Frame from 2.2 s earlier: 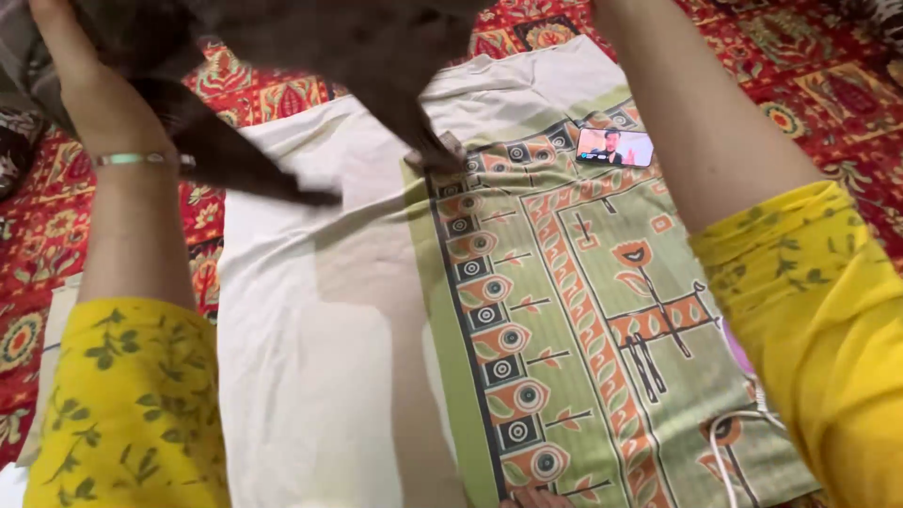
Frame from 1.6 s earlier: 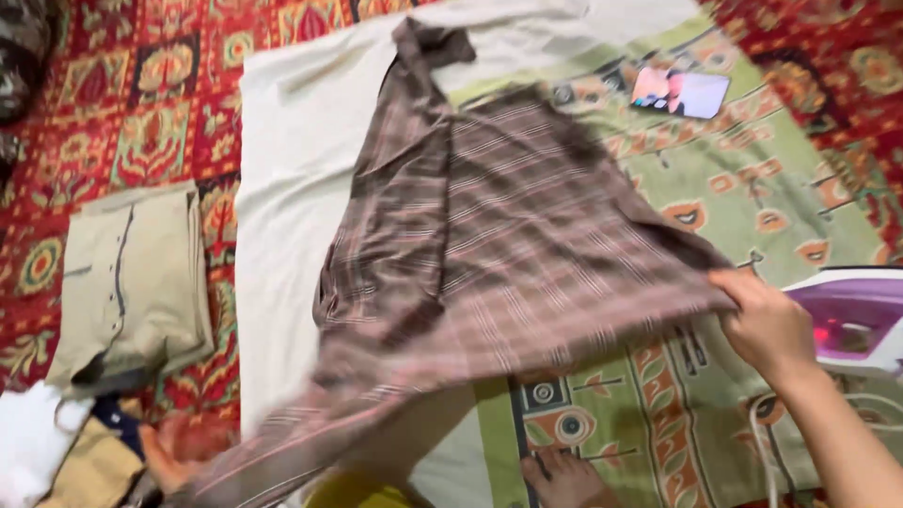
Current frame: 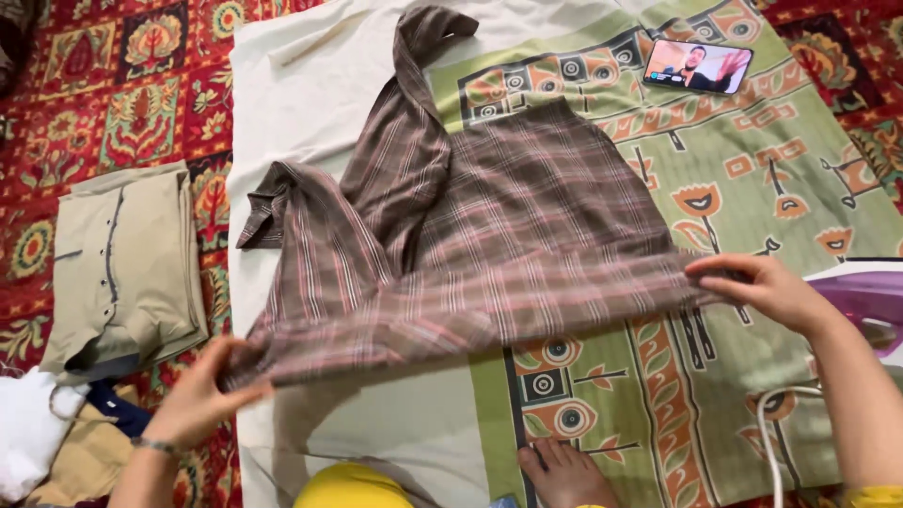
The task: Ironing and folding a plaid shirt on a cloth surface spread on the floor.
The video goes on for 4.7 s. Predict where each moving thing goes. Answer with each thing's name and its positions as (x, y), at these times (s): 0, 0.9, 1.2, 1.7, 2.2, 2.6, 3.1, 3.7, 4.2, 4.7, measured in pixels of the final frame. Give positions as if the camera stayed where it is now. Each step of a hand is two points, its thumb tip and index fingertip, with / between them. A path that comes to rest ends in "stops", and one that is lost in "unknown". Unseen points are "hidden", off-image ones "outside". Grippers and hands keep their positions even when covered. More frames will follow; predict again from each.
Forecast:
brown plaid shirt: (466, 254) (208, 18) (441, 168) (431, 219) (459, 251) (440, 270) (398, 267) (368, 285) (426, 277) (452, 279)
left hand: (259, 376)/(248, 348) (26, 109)/(46, 119) (205, 310)/(210, 305) (234, 414)/(228, 405) (262, 444)/(248, 444) (251, 450)/(243, 458) (287, 381)/(258, 383) (291, 389)/(265, 393) (262, 414)/(218, 396) (264, 447)/(266, 428)
right hand: (540, 476)/(528, 450) (535, 456)/(525, 433) (535, 464)/(520, 435) (528, 467)/(527, 437) (532, 484)/(523, 452) (662, 306)/(646, 281) (306, 195)/(300, 189) (275, 127)/(278, 124) (596, 285)/(610, 261) (638, 297)/(620, 262)

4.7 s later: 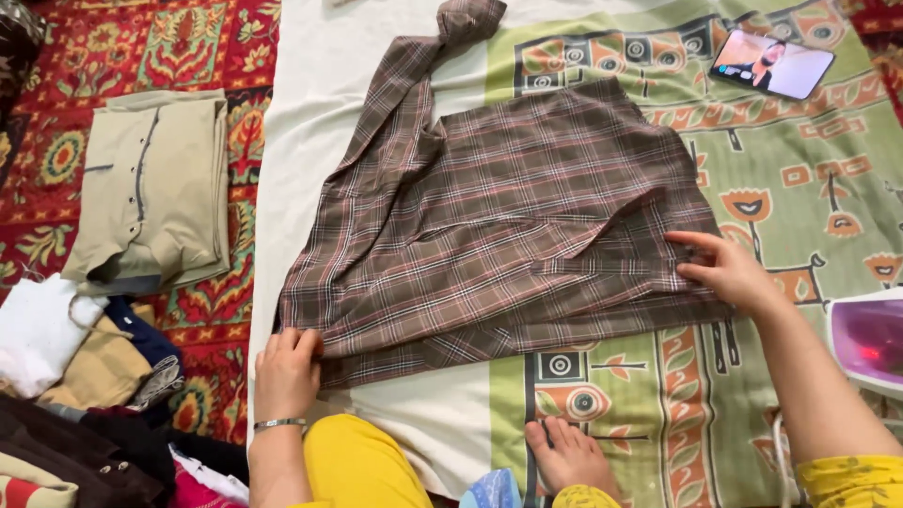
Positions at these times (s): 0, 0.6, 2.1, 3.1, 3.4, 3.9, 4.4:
brown plaid shirt: (501, 233) (518, 225) (523, 244) (472, 253) (469, 241) (479, 228) (490, 226)
purple and white iron: (868, 341) (868, 341) hidden hidden (508, 368) (420, 380) (900, 290)
left hand: (310, 362)/(314, 345) (325, 348)/(318, 333) (314, 403)/(326, 386) (255, 416)/(248, 409) (250, 415)/(244, 413) (263, 395)/(255, 395) (259, 341)/(254, 327)
right hand: (682, 274)/(669, 239) (711, 259)/(714, 225) (626, 350)/(607, 331) unknown

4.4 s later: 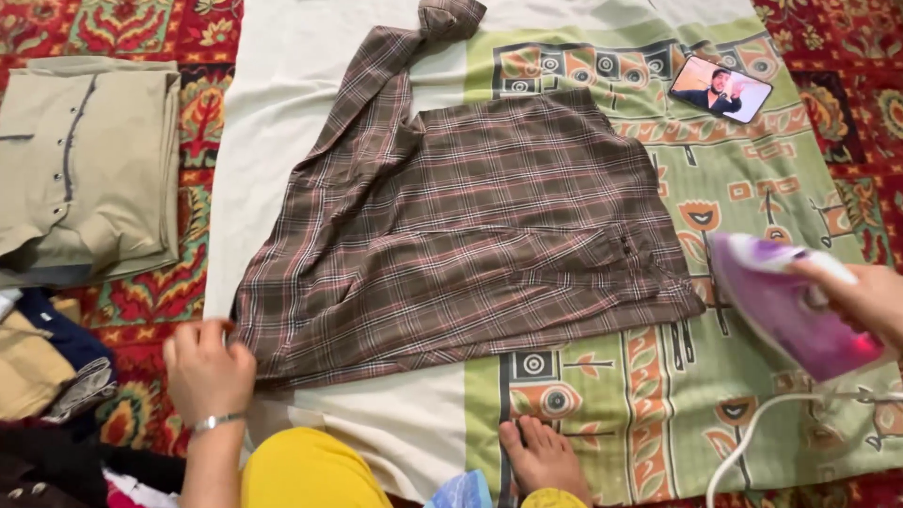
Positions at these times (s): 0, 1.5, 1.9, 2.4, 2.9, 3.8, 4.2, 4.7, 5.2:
brown plaid shirt: (466, 240) (457, 208) (482, 256) (438, 273) (440, 272) (456, 275) (468, 281) (485, 273) (489, 274)
purple and white iron: (797, 303) hidden hidden hidden (734, 152) stops
left hand: (236, 343)/(230, 329) (239, 132)/(235, 119) (220, 246)/(230, 217) (234, 244)/(247, 230) (232, 243)/(240, 233) (247, 229)/(259, 225) (271, 228)/(275, 222) (424, 288)/(412, 273) (418, 282)/(424, 266)
right hand: (798, 273)/(809, 293) (633, 96)/(634, 88) (666, 213)/(654, 205) (322, 99)/(308, 92) (463, 289)/(465, 290) (650, 282)/(625, 235) (542, 418)/(532, 382) (522, 468)/(513, 428) (523, 472)/(519, 422)

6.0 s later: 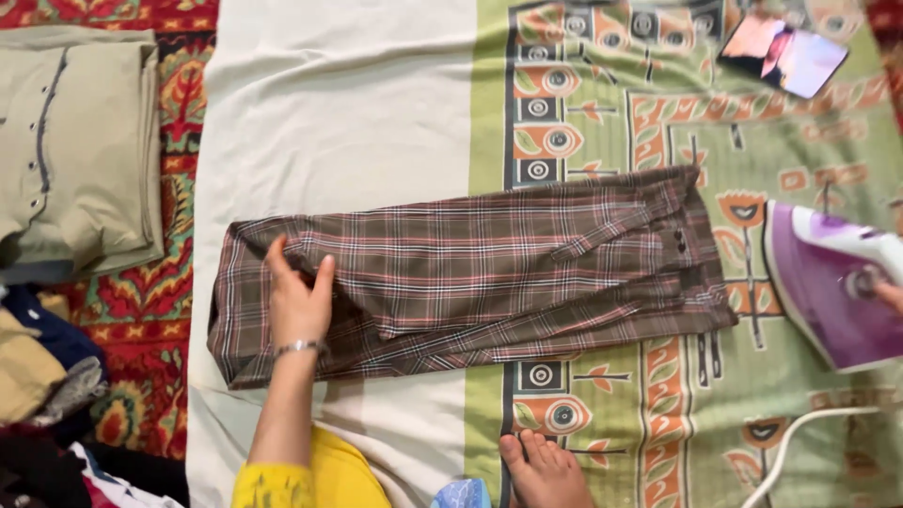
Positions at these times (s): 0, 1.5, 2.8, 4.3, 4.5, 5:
brown plaid shirt: (473, 279) (416, 272) (472, 251) (495, 268) (491, 263) (511, 267)
purple and white iron: (840, 282) (473, 271) outside stops
left hand: (326, 260)/(281, 246) (434, 230)/(421, 186) (556, 247)/(547, 199) (385, 277)/(364, 235) (480, 243)/(484, 225) (445, 244)/(433, 235)
right hand: (518, 487)/(514, 437) (511, 249)/(530, 200) (693, 223)/(714, 223) (606, 223)/(606, 218) (593, 226)/(600, 216) (608, 228)/(610, 217)

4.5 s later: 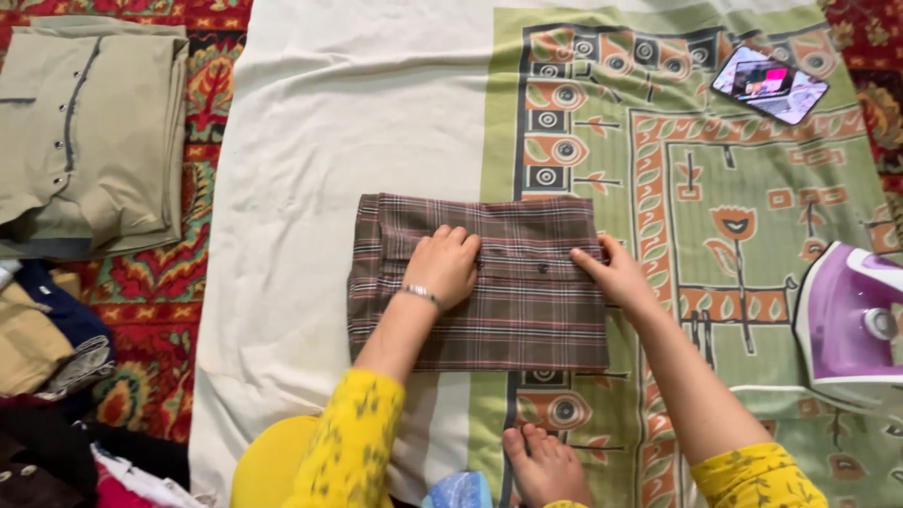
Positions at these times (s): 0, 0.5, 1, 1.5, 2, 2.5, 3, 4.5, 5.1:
brown plaid shirt: (480, 282) (498, 287) (523, 286) (599, 232) (581, 237) (576, 238) (579, 239) (585, 235) (590, 236)
purple and white iron: (855, 322) (855, 322) (855, 322) (855, 322) (855, 322) (855, 322) (855, 322) (631, 299) (633, 298)
left hand: (470, 264)/(475, 247) (437, 262)/(427, 253) (439, 261)/(484, 276) (417, 269)/(425, 272) (465, 257)/(459, 250) (450, 238)/(454, 232) (449, 256)/(458, 246) (454, 277)/(443, 276) (549, 216)/(530, 220)
right hand: (575, 254)/(582, 245) (588, 256)/(590, 246) (664, 300)/(616, 278) (713, 321)/(692, 302) (624, 314)/(623, 294) (518, 226)/(510, 216) (533, 261)/(529, 233) (625, 296)/(631, 254) (635, 295)/(649, 256)

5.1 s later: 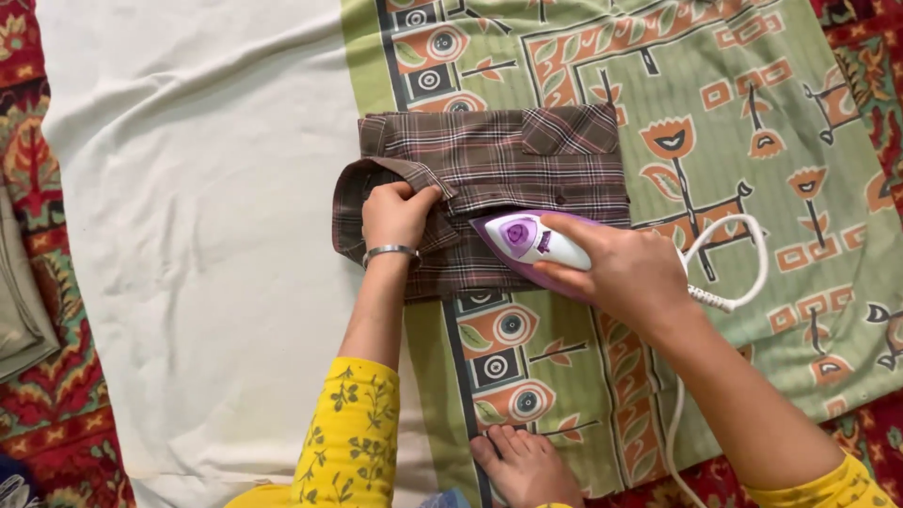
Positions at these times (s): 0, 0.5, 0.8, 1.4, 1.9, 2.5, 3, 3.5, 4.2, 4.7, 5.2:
brown plaid shirt: (487, 200) (493, 203) (485, 208) (476, 224) (499, 224) (519, 195) (492, 200) (492, 211) (481, 202) (480, 200) (487, 206)
purple and white iron: (550, 254) (544, 278) (622, 210) (478, 155) (583, 143) (750, 83) (716, 137) (617, 104) (531, 275) (566, 278) (745, 271)
left hand: (437, 189)/(421, 197) (441, 192)/(409, 166) (452, 207)/(446, 203) (321, 124)/(315, 114) (370, 329)/(354, 327) (382, 209)/(371, 196) (338, 157)/(323, 151) (361, 138)/(350, 121) (360, 289)/(367, 291) (358, 291)/(356, 294) (347, 275)/(338, 252)
right hand: (538, 268)/(544, 218) (539, 300)/(529, 241) (604, 229)/(604, 168) (474, 381)/(471, 355) (485, 477)/(485, 472) (499, 454)/(496, 444) (502, 461)/(491, 443) (485, 452)/(488, 448) (510, 299)/(504, 244) (558, 316)/(550, 259) (725, 278)/(748, 228)

